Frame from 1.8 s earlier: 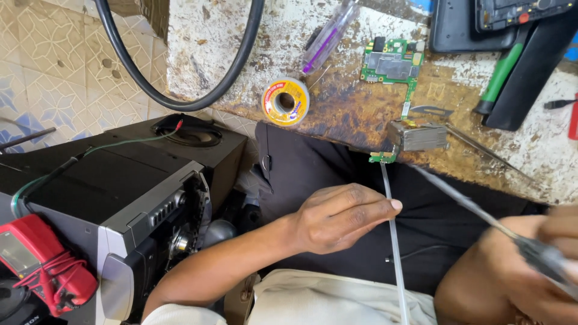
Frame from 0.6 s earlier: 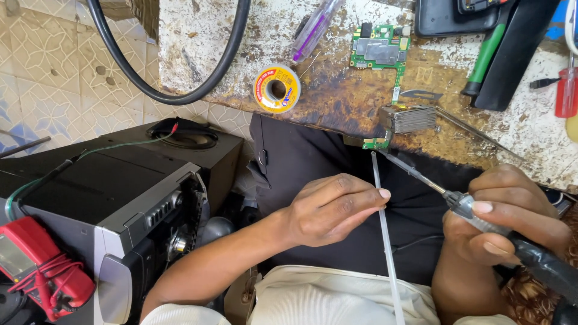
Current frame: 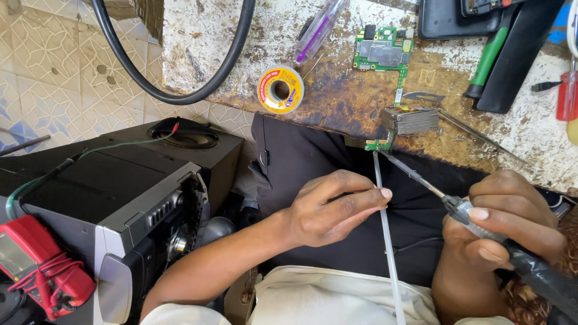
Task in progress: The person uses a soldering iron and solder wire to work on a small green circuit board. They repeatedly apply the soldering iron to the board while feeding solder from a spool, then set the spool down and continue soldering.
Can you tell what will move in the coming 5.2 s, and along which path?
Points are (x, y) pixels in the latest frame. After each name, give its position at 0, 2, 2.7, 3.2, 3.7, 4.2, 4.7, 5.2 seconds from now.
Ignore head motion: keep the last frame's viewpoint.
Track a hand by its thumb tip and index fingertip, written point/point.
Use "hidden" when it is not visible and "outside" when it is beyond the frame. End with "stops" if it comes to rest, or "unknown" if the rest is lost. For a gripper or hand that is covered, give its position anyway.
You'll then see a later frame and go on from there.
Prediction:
soldering iron with black taped handle: (470, 217) (538, 229) (519, 214) (517, 210) (510, 208) (517, 202) (534, 218) (509, 209)
long translucent glue stick: (387, 235) (372, 231) (264, 200) (377, 305) (404, 314) outside stops
solder spool with yellow label: (280, 89) (280, 89) (280, 89) (280, 89) (280, 89) (285, 87) (349, 160) (352, 154)
left hand: (382, 201)/(385, 191) (368, 190)/(381, 188) (334, 175)/(336, 170) (368, 219)/(386, 215) (380, 252)/(416, 252) (315, 106)/(272, 70) (351, 178)/(356, 150) (360, 172)/(368, 141)
right hand: (488, 253)/(485, 216) (573, 246)/(549, 253) (559, 235)/(544, 206) (556, 226)/(550, 201) (556, 230)/(546, 203) (575, 229)/(550, 202) outside/(572, 214) (535, 227)/(519, 197)

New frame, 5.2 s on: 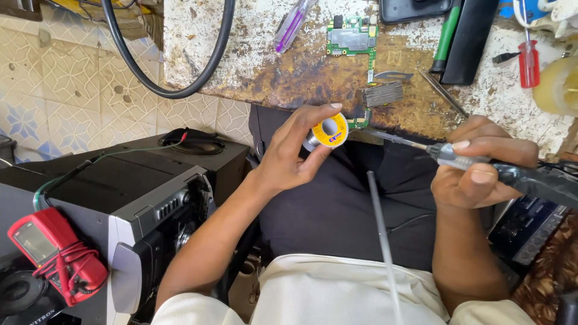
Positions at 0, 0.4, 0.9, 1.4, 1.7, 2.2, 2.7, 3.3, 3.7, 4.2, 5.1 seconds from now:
soldering iron with black taped handle: (465, 160) (460, 161) (457, 164) (456, 165) (456, 165) (453, 170) (449, 173) (450, 173) (450, 172) (467, 171) outside
long translucent glue stick: (385, 246) (385, 246) (385, 246) (385, 246) (385, 246) (385, 246) (385, 246) (385, 246) (385, 246) (385, 246) outside
solder spool with yellow label: (328, 129) (326, 129) (327, 129) (328, 130) (328, 130) (328, 129) (329, 129) (330, 130) (330, 129) (323, 130) (272, 88)
left hand: (333, 142)/(335, 110) (332, 142)/(334, 111) (333, 142)/(334, 111) (333, 141)/(335, 112) (333, 141)/(335, 111) (333, 141)/(335, 112) (334, 142)/(335, 111) (335, 142)/(336, 111) (335, 142)/(336, 111) (329, 141)/(329, 112) outside
right hand: (484, 170)/(476, 150) (477, 170)/(471, 151) (472, 174)/(463, 152) (472, 175)/(465, 153) (469, 174)/(461, 154) (465, 187)/(458, 161) (460, 188)/(453, 163) (460, 188)/(453, 163) (461, 188)/(454, 163) (486, 192)/(481, 166) outside

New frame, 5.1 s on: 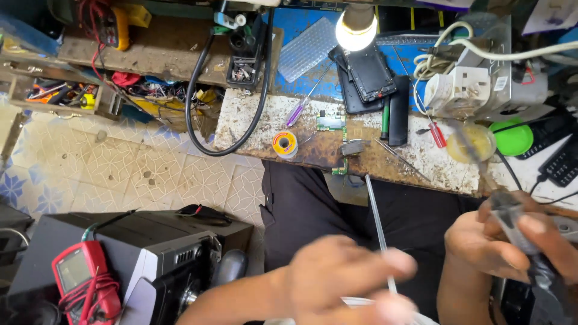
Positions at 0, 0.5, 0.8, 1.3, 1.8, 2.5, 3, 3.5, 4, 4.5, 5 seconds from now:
soldering iron with black taped handle: (510, 217) (559, 95) (545, 115) (462, 208) (415, 180) (376, 183) (376, 182) (375, 183) (376, 184) (379, 181) (385, 180)
long translucent glue stick: (383, 244) (316, 242) (300, 227) (294, 222) (308, 193) (304, 202) (303, 193) (302, 195) (301, 193) (302, 198) (281, 196)
left hand: (383, 309)/(397, 284) (325, 254)/(345, 227) (307, 230)/(313, 209) (284, 221)/(284, 213) (284, 201)/(294, 182) (288, 217)/(291, 195) (290, 201)/(293, 189) (290, 201)/(292, 186) (289, 198)/(293, 186) (292, 204)/(294, 190) (279, 189)/(284, 178)
right hand: (515, 260)/(523, 225) (508, 129)/(555, 91) (508, 162)/(554, 130) (492, 243)/(478, 212) (433, 191)/(430, 182) (385, 188)/(389, 188) (384, 186)/(388, 188) (385, 189)/(386, 189) (384, 189)/(386, 189) (387, 185)/(391, 184) (392, 181)/(394, 183)

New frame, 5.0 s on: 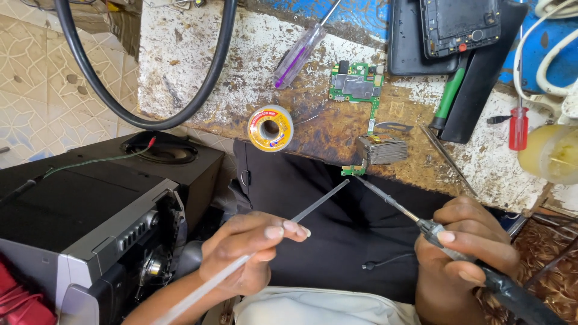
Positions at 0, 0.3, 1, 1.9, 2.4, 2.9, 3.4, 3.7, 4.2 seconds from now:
soldering iron with black taped handle: (443, 238) (447, 237) (442, 230) (485, 226) (436, 233) (466, 230) (441, 233) (443, 233) (450, 233)
long translucent glue stick: (266, 240) (307, 252) (316, 267) (313, 260) stops
left hand: (264, 251)/(275, 232) (310, 285)/(312, 263) (329, 301)/(333, 292) (311, 309)/(332, 300) (317, 313)/(336, 301) (319, 314)/(336, 298) (320, 306)/(335, 297) (315, 303)/(334, 297) (313, 302)/(334, 295)
right hand: (466, 266)/(453, 238) (471, 265)/(458, 234) (473, 267)/(456, 230) (488, 225)/(491, 231) (462, 260)/(455, 235) (435, 255)/(424, 240) (469, 270)/(457, 233) (476, 270)/(460, 235) (480, 268)/(469, 235)

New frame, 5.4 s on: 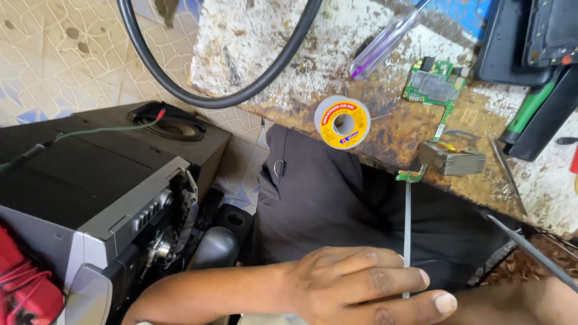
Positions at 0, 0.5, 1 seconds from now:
soldering iron with black taped handle: (542, 257) (550, 285) (569, 312)
long translucent glue stick: (406, 255) (412, 282) (409, 306)
left hand: (417, 304)/(442, 299) outside/(442, 318) (408, 279)/(431, 266)
right hand: outside/(553, 269) outside/(567, 298) outside/(576, 324)

